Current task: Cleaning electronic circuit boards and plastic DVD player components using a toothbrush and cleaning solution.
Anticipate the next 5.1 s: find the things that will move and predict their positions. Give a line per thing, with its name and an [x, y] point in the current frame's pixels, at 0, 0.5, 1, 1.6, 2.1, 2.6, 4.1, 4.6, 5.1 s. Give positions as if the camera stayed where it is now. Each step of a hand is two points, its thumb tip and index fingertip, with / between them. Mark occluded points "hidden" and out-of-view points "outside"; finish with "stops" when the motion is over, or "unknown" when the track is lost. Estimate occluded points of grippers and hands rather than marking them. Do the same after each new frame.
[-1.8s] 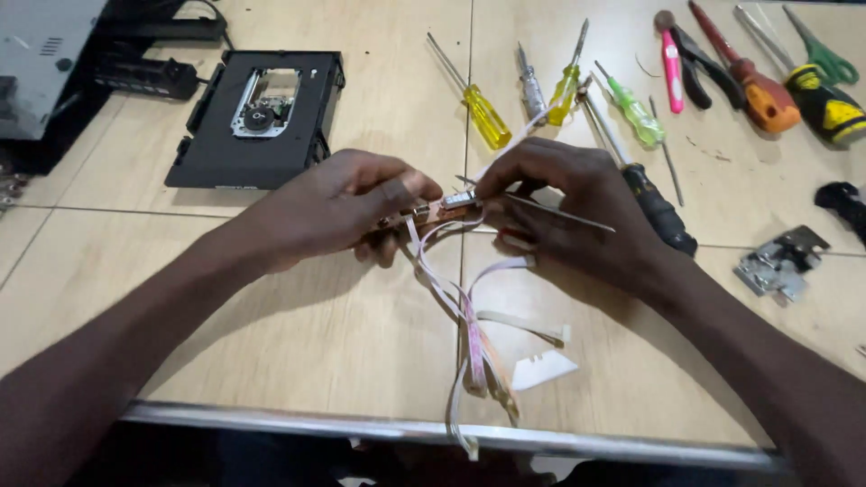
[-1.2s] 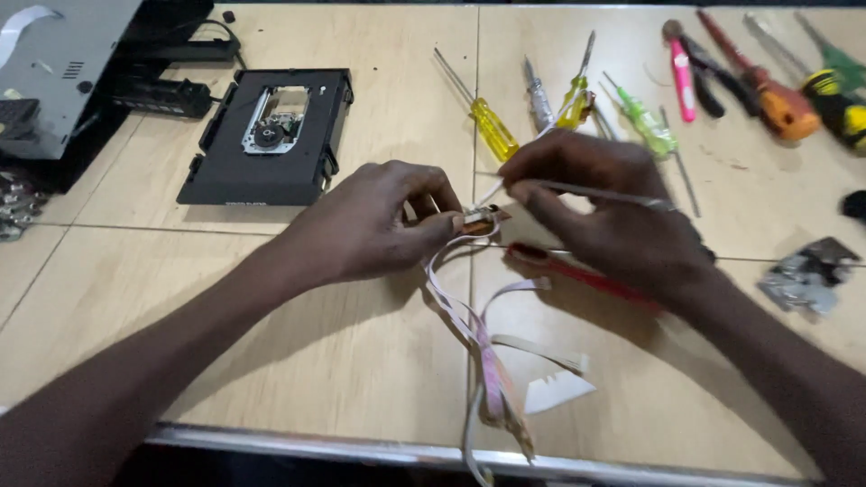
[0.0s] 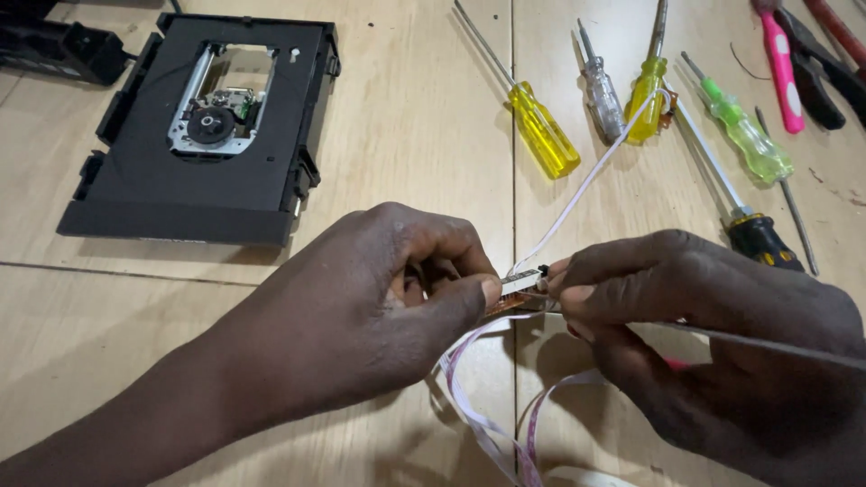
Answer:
thin metal rod: [704, 331] [692, 337] [680, 342] [680, 345] [682, 342] [686, 324] hidden hidden [723, 275]
left hand: [492, 287]/[487, 333] [482, 289]/[470, 339] [483, 292]/[473, 340] [484, 289]/[475, 336] [484, 290]/[472, 335] [484, 285]/[469, 332] [486, 292]/[475, 339] [485, 293]/[477, 338] [497, 299]/[492, 336]

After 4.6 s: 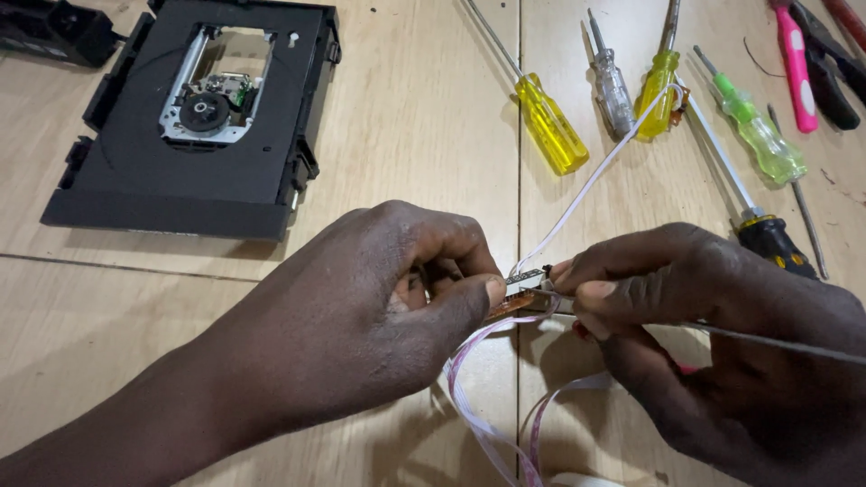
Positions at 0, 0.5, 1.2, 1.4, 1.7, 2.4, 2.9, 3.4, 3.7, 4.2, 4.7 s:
brown display circuit board with ribbon cables: [514, 299] [523, 304] [524, 297] [523, 296] [524, 300] [529, 305] stops
thin metal rod: hidden [742, 275] [740, 256] [742, 273] [755, 246] [678, 255] [636, 259] [623, 261] [623, 259] [600, 273] [591, 270]
left hand: [492, 289]/[483, 335] [505, 295]/[498, 333] [517, 314]/[504, 317] [518, 313]/[501, 313] [526, 316]/[504, 310] [523, 326]/[507, 305] [532, 325]/[509, 310] [531, 324]/[508, 308] [534, 330]/[507, 314] [528, 327]/[506, 316] [527, 326]/[510, 313]

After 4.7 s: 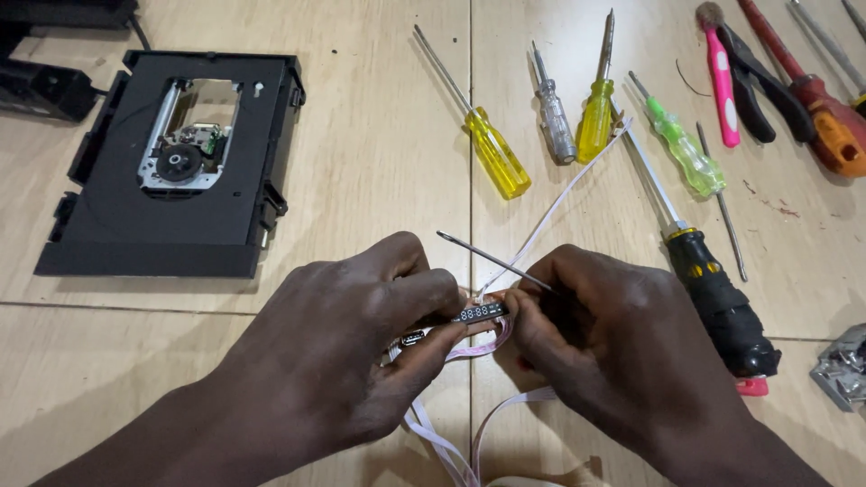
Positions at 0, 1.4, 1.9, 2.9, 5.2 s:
brown display circuit board with ribbon cables: [472, 317] [474, 315] [471, 303] [464, 305] [460, 302]
thin metal rod: [528, 277] [708, 171] [685, 225] [637, 212] hidden
left hand: [464, 332]/[451, 322] [468, 325]/[476, 300] [462, 311]/[475, 284] [448, 311]/[453, 300] [440, 309]/[447, 296]
right hand: [518, 304]/[535, 319] [641, 203]/[599, 297] [561, 292]/[574, 285] [561, 276]/[592, 280] unknown

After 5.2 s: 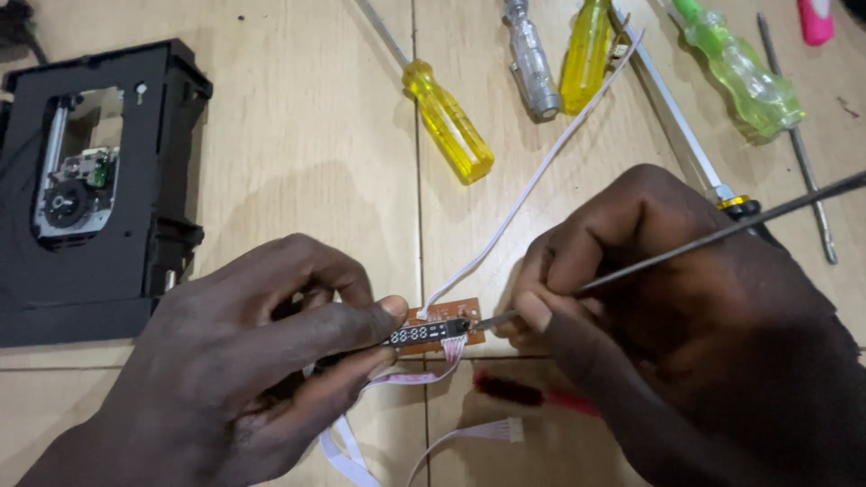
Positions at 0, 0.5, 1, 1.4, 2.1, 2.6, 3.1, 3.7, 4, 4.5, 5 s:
brown display circuit board with ribbon cables: [413, 334] [403, 333] [409, 343] [407, 372] [382, 399] [275, 427] outside outside outside outside outside
red toothbrush: [575, 402] [575, 402] [575, 402] [575, 402] outside outside outside outside outside outside outside
left hand: [383, 349]/[396, 328] [379, 345]/[387, 331] [380, 365]/[394, 342] [395, 401]/[390, 359] [376, 415]/[367, 380] outside/[346, 381] outside outside outside outside outside

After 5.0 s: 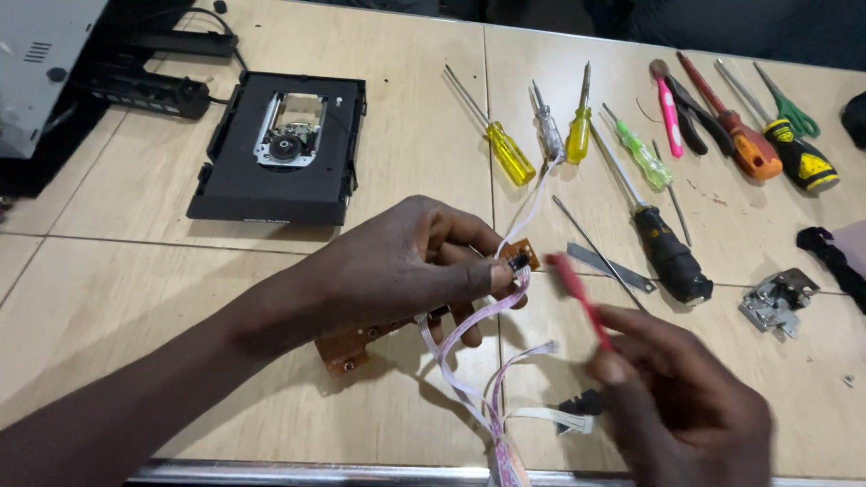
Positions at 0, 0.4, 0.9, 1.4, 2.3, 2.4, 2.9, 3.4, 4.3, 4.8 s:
brown display circuit board with ribbon cables: [510, 261] [502, 269] [497, 278] [510, 276] [504, 277] [506, 271] [503, 257] [507, 276] [444, 302] [446, 298]
red toothbrush: [598, 329] [634, 313] [612, 273] [594, 289] [636, 262] [638, 291] [597, 360] [569, 321] [635, 368] [595, 377]
left hand: [515, 279]/[513, 295] [510, 288]/[505, 309] [503, 297]/[508, 306] [514, 301]/[520, 308] [516, 298]/[523, 303] [519, 291]/[524, 302] [513, 275]/[516, 291] [517, 294]/[525, 301] [482, 212]/[508, 291] [441, 179]/[514, 263]
right hand: [594, 351]/[593, 312] [628, 331]/[631, 294] [625, 293]/[600, 271] [530, 295]/[542, 268] [624, 291]/[598, 260] [641, 312]/[617, 276] [597, 369]/[582, 335] [567, 321]/[558, 294] [640, 394]/[639, 361] [592, 414]/[596, 372]

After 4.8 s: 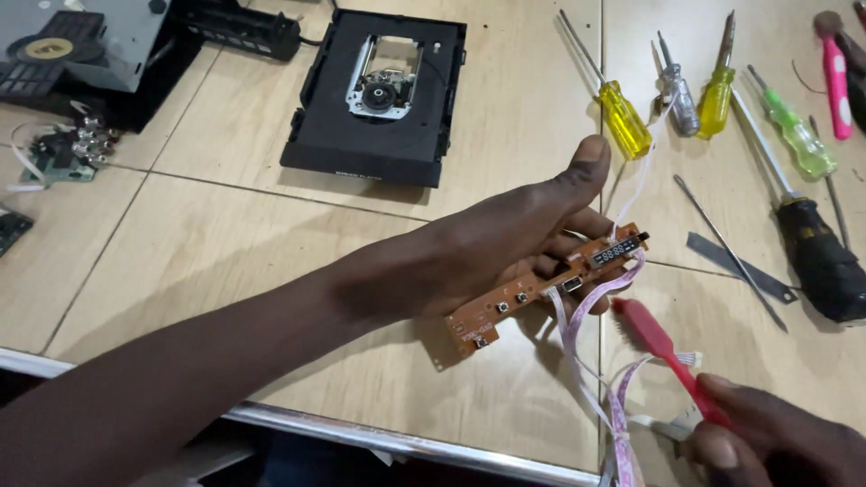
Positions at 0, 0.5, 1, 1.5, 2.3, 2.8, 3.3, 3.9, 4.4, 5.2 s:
brown display circuit board with ribbon cables: [558, 283] [546, 306] [577, 302] [573, 317] [582, 305] [575, 326] [584, 331] [554, 332] [539, 318] [576, 346]
red toothbrush: [693, 386] [634, 323] [666, 309] [687, 363] outside outside [593, 467] outside [565, 431] [661, 434]
left hand: [592, 144]/[634, 251] [586, 151]/[597, 150] [589, 154]/[610, 238] [533, 254]/[603, 297] [612, 335]/[607, 232] [607, 362]/[556, 223] [499, 313]/[553, 222] [435, 320]/[521, 222] [416, 327]/[493, 207] [465, 352]/[539, 216]
right hand: [694, 429]/[701, 382] [559, 331]/[589, 310] [586, 325]/[605, 315] [623, 376]/[662, 344] outside outside outside/[596, 467] outside outside/[576, 437] [679, 455]/[653, 427]

